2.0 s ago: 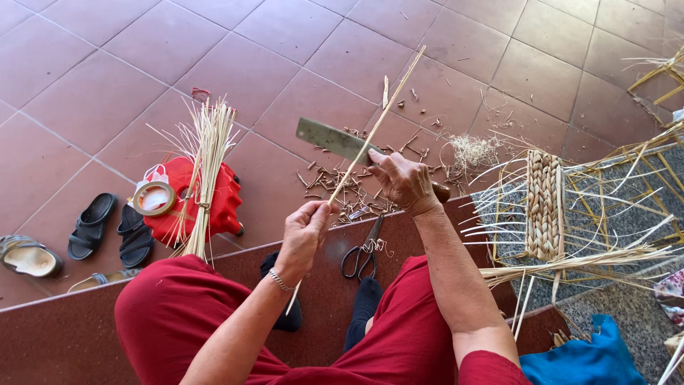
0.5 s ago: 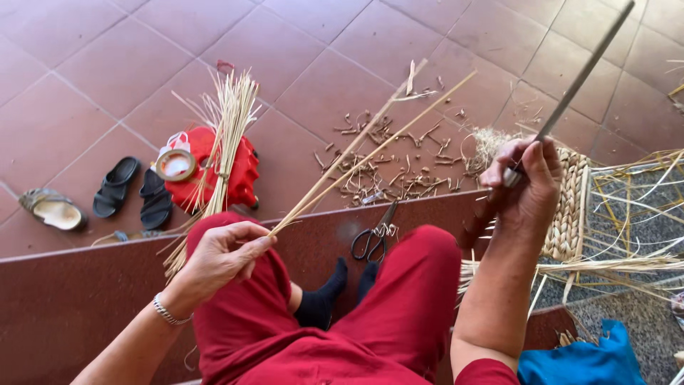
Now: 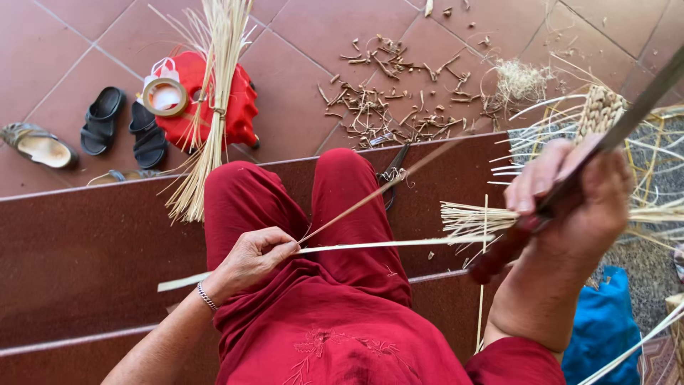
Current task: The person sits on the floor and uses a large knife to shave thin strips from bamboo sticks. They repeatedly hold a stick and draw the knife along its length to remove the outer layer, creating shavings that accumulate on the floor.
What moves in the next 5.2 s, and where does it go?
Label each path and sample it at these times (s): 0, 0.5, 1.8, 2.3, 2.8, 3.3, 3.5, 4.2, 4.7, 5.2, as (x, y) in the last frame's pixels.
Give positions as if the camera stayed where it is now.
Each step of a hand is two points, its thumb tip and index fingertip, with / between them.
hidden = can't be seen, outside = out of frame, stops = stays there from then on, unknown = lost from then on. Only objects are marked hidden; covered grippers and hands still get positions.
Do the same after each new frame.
large knife with wooden handle: (586, 171) (344, 220) (356, 202) (387, 168) (347, 193) (382, 173) (395, 165) (355, 194) (350, 198) (385, 173)
long bamboo stick: (358, 203) (360, 105) (380, 126) (362, 137) (315, 168) (277, 191) (265, 198) (303, 161) (316, 173) (281, 192)
thin pale bamboo strip: (331, 248) (338, 265) stops
left hand: (295, 246)/(298, 246) (293, 195)/(300, 189) (259, 227)/(269, 223) (215, 240)/(226, 235) (289, 195)/(291, 187) (243, 222)/(249, 215) (229, 228)/(236, 220) (279, 186)/(289, 188) (287, 195)/(296, 199) (243, 218)/(252, 224)
right hand: (597, 163)/(569, 176) (331, 200)/(318, 171) (343, 181)/(338, 163) (377, 144)/(376, 128) (332, 171)/(331, 157) (369, 144)/(369, 131) (386, 136)/(385, 121) (347, 169)/(333, 141) (337, 177)/(330, 163) (379, 145)/(373, 136)

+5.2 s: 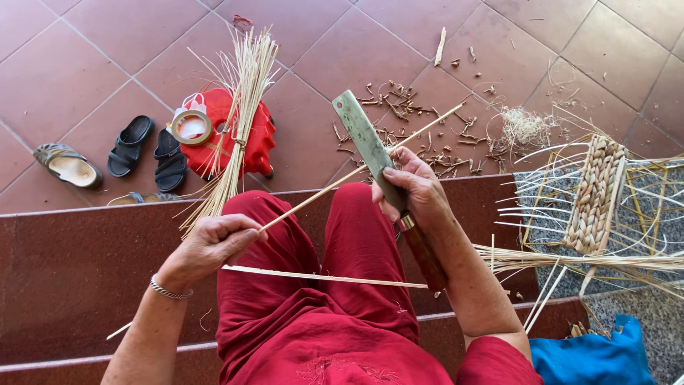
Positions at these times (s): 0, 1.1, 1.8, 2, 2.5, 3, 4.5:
large knife with wooden handle: (393, 195) (372, 202) (361, 217) (345, 227) (376, 203) (396, 190) (395, 180)
long bamboo stick: (294, 210) (337, 168) (436, 95) (442, 99) (392, 142) (393, 148) (227, 212)
left hand: (256, 233)/(265, 239) (307, 189)/(316, 193) (302, 199)/(312, 200) (308, 201)/(317, 199) (286, 217)/(295, 222) (258, 231)/(269, 233) (250, 210)/(255, 203)
right hand: (389, 169)/(383, 160) (370, 173)/(359, 151) (353, 193)/(337, 171) (334, 204)/(323, 192) (370, 179)/(360, 173) (394, 163)/(383, 156) (392, 155)/(383, 138)

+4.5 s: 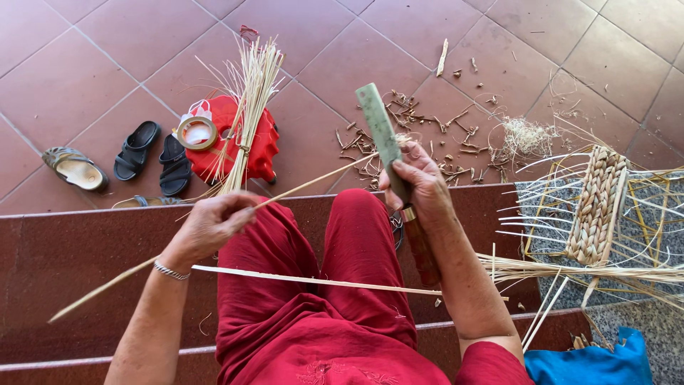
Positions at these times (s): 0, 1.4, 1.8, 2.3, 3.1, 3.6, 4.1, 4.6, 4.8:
large knife with wooden handle: (400, 187) (401, 196) (391, 194) (375, 194) (389, 200) (382, 207) stops
long bamboo stick: (235, 215) (211, 189) (215, 203) (250, 183) (254, 170) stops
left hand: (257, 214)/(262, 207) (321, 171)/(320, 169) (333, 172)/(333, 164) (357, 177)/(349, 159) (339, 170)/(352, 161) (352, 180)/(351, 175) stops
right hand: (396, 163)/(388, 147) (416, 161)/(396, 163) (409, 155)/(377, 173) (392, 164)/(357, 165) (410, 177)/(373, 165) (406, 191)/(363, 175) (409, 201)/(361, 189) (411, 201)/(361, 184) (409, 202)/(361, 183)

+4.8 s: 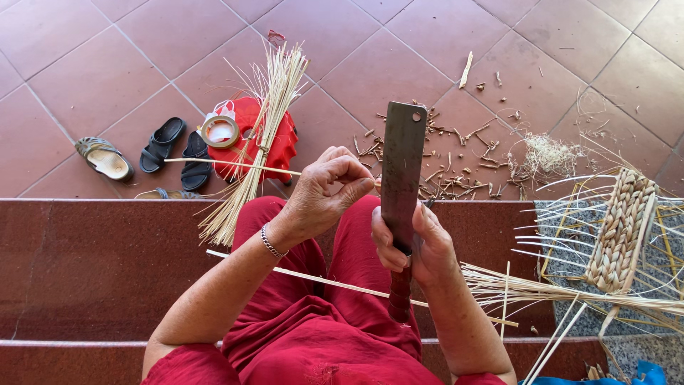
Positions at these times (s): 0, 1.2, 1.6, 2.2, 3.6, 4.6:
long bamboo stick: (273, 169) (282, 180) (272, 168) (277, 177) (258, 173) (260, 198)
left hand: (372, 186)/(368, 182) (378, 190)/(372, 187) (378, 192)/(372, 185) (373, 193)/(368, 189) (367, 195)/(360, 192) (355, 200)/(354, 197)
right hand: (426, 206)/(379, 185) (431, 213)/(381, 189) (429, 209)/(380, 188) (428, 213)/(377, 188) (420, 209)/(370, 192) (428, 199)/(365, 187)

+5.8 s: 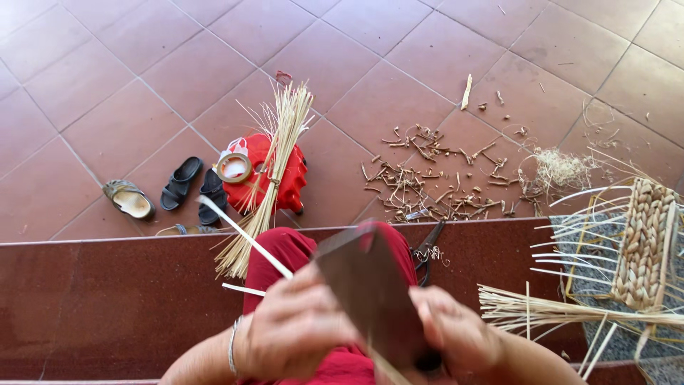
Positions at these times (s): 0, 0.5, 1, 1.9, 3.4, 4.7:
large knife with wooden handle: (379, 305) (396, 315) (415, 327) (502, 201) (413, 179) (393, 180)
long bamboo stick: (280, 267) (278, 298) (286, 311) (342, 274) (360, 190) (363, 171)
left hand: (333, 326)/(345, 334) outside outside (339, 278)/(334, 266) (334, 214)/(334, 211) (333, 198)/(337, 194)

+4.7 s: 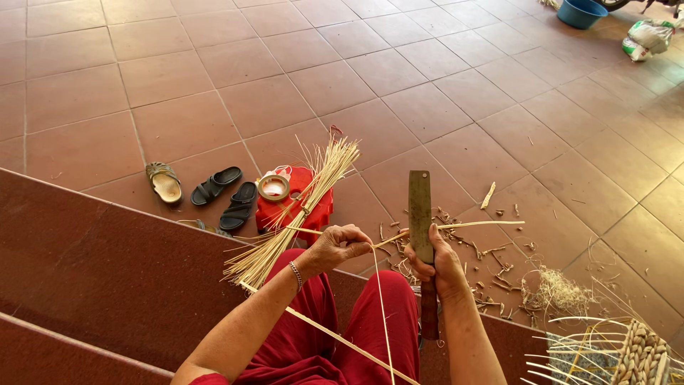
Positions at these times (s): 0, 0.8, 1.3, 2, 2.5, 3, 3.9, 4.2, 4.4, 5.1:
large knife with wooden handle: (424, 251) (404, 256) (413, 258) (421, 253) (403, 252) (408, 250) (367, 322) (416, 289) (410, 274) (397, 258)
long bamboo stick: (401, 235) (423, 231) (437, 231) (442, 232) (470, 213) (470, 205) (504, 228) (493, 261) (478, 233) (441, 214)
left hand: (368, 250)/(371, 247) (375, 236)/(375, 236) (376, 245)/(379, 245) (374, 237)/(375, 238) (375, 232)/(375, 232) (383, 234)/(383, 234) (329, 335)/(326, 330) (354, 325)/(355, 316) (361, 320)/(359, 314) (369, 310)/(381, 303)
right hand: (437, 223)/(410, 231) (420, 231)/(390, 237) (422, 229)/(399, 239) (433, 224)/(410, 229) (412, 224)/(390, 234) (426, 226)/(393, 235) (423, 335)/(377, 361) (454, 296)/(395, 309) (437, 258)/(387, 264) (416, 234)/(379, 242)

